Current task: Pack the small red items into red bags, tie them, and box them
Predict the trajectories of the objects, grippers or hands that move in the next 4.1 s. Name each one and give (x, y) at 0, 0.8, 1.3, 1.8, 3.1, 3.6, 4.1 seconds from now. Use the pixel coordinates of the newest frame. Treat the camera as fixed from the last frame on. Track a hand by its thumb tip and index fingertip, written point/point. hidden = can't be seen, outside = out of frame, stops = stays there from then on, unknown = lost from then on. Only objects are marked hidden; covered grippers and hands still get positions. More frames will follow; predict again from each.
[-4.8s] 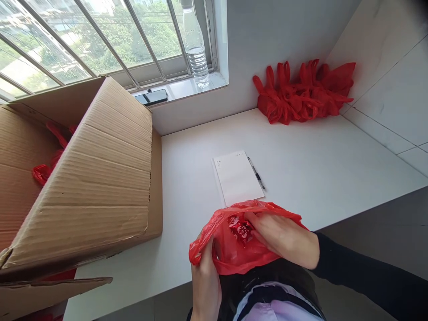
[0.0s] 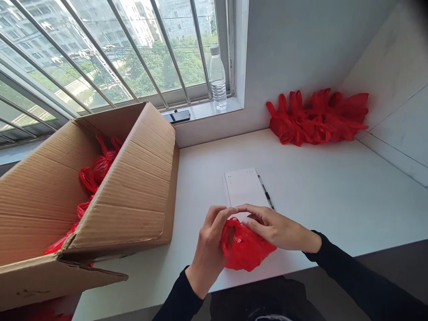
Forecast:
red plastic bag with small red items: (246, 245) (246, 241) (245, 239) (242, 236) (247, 241) (234, 228) (220, 214)
left hand: (228, 226)/(241, 216) (232, 227)/(239, 206) (229, 220)/(234, 214) (212, 238)/(221, 221) (225, 253)/(222, 237) unknown
right hand: (243, 218)/(231, 216) (242, 210)/(237, 208) (244, 209)/(238, 200) (263, 200)/(262, 208) unknown

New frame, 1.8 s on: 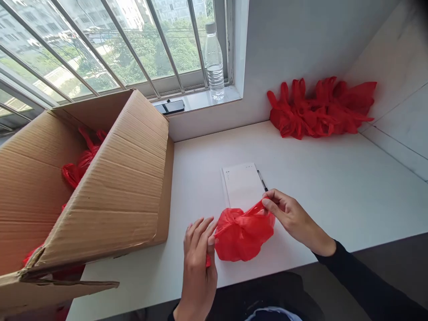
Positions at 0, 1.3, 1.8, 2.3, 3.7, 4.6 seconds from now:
red plastic bag with small red items: (241, 235) (246, 237) (233, 224) (219, 209) (188, 213) (188, 213)
black and clear pen: (262, 180) (262, 180) (262, 180) (262, 180) (269, 178) (248, 173)
left hand: (210, 241)/(218, 222) (223, 254)/(219, 237) unknown

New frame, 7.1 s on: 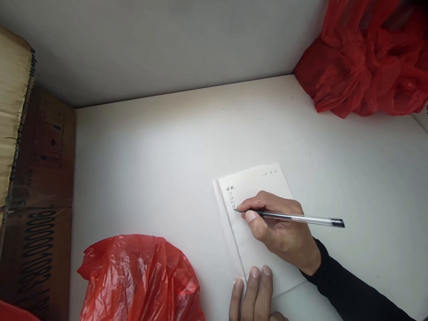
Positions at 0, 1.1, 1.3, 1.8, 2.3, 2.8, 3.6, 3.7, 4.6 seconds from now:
black and clear pen: (291, 218) (292, 218) (292, 218) (294, 216) (292, 215) (293, 216) (291, 217) (292, 217) outside
left hand: (257, 308)/(282, 319) (260, 309)/(281, 320) (262, 308)/(282, 320) (261, 309)/outside (263, 306)/outside (264, 306)/outside (264, 309)/outside (264, 309)/outside outside
right hand: (248, 215)/(239, 213) (250, 215)/(241, 216) (249, 214)/(241, 215) (250, 215)/(242, 216) (251, 212)/(241, 213) (251, 213)/(241, 214) (249, 213)/(240, 214) (250, 214)/(241, 216) (387, 314)/outside

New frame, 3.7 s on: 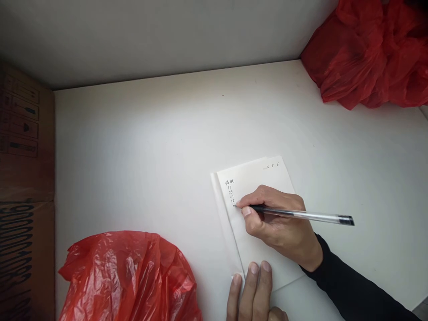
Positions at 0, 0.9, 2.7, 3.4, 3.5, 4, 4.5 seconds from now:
red plastic bag with small red items: (130, 278) (130, 278) (130, 278) (229, 290) (231, 290) outside outside
black and clear pen: (296, 214) hidden (366, 236) (379, 225) stops
left hand: (261, 305)/outside outside unknown
right hand: (249, 210)/(240, 211) outside (340, 226)/(345, 235) unknown

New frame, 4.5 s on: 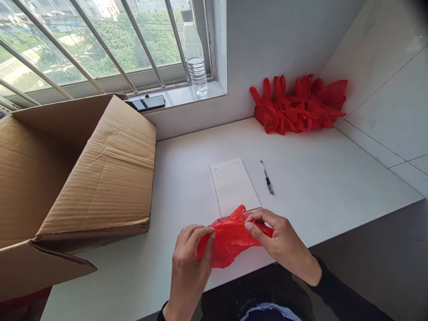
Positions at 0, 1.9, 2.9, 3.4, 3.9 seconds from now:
red plastic bag with small red items: (229, 239) (221, 256) (226, 257) (232, 257) (238, 255)
left hand: (213, 237)/(215, 232) (199, 274)/(187, 282) (199, 271)/(195, 297) (204, 264)/(199, 251) (209, 258)/(209, 258)
right hand: (249, 225)/(247, 223) (229, 248)/(226, 245) (233, 236)/(227, 244) (238, 242)/(236, 247) (246, 234)/(245, 244)

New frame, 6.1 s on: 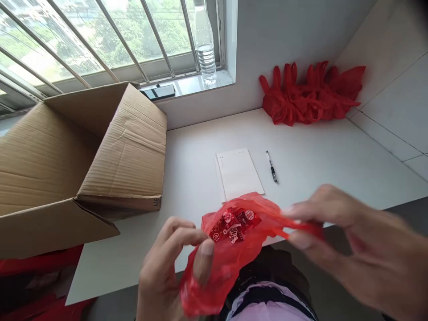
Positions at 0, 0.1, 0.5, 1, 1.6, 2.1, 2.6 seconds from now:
red plastic bag with small red items: (231, 245) (236, 240) (240, 222) (223, 199) (224, 213) (232, 226) (228, 219)
left hand: (212, 241)/(215, 252) (220, 230)/(220, 244) (245, 239)/(247, 219) (232, 216)/(228, 198) (224, 214)/(227, 218) (211, 208)/(220, 192) (198, 237)/(199, 216)
right hand: (279, 254)/(270, 233) (267, 263)/(261, 238) (248, 228)/(252, 234) (231, 226)/(217, 231) (229, 194)/(217, 189) (219, 203)/(219, 206) (248, 194)/(248, 198)

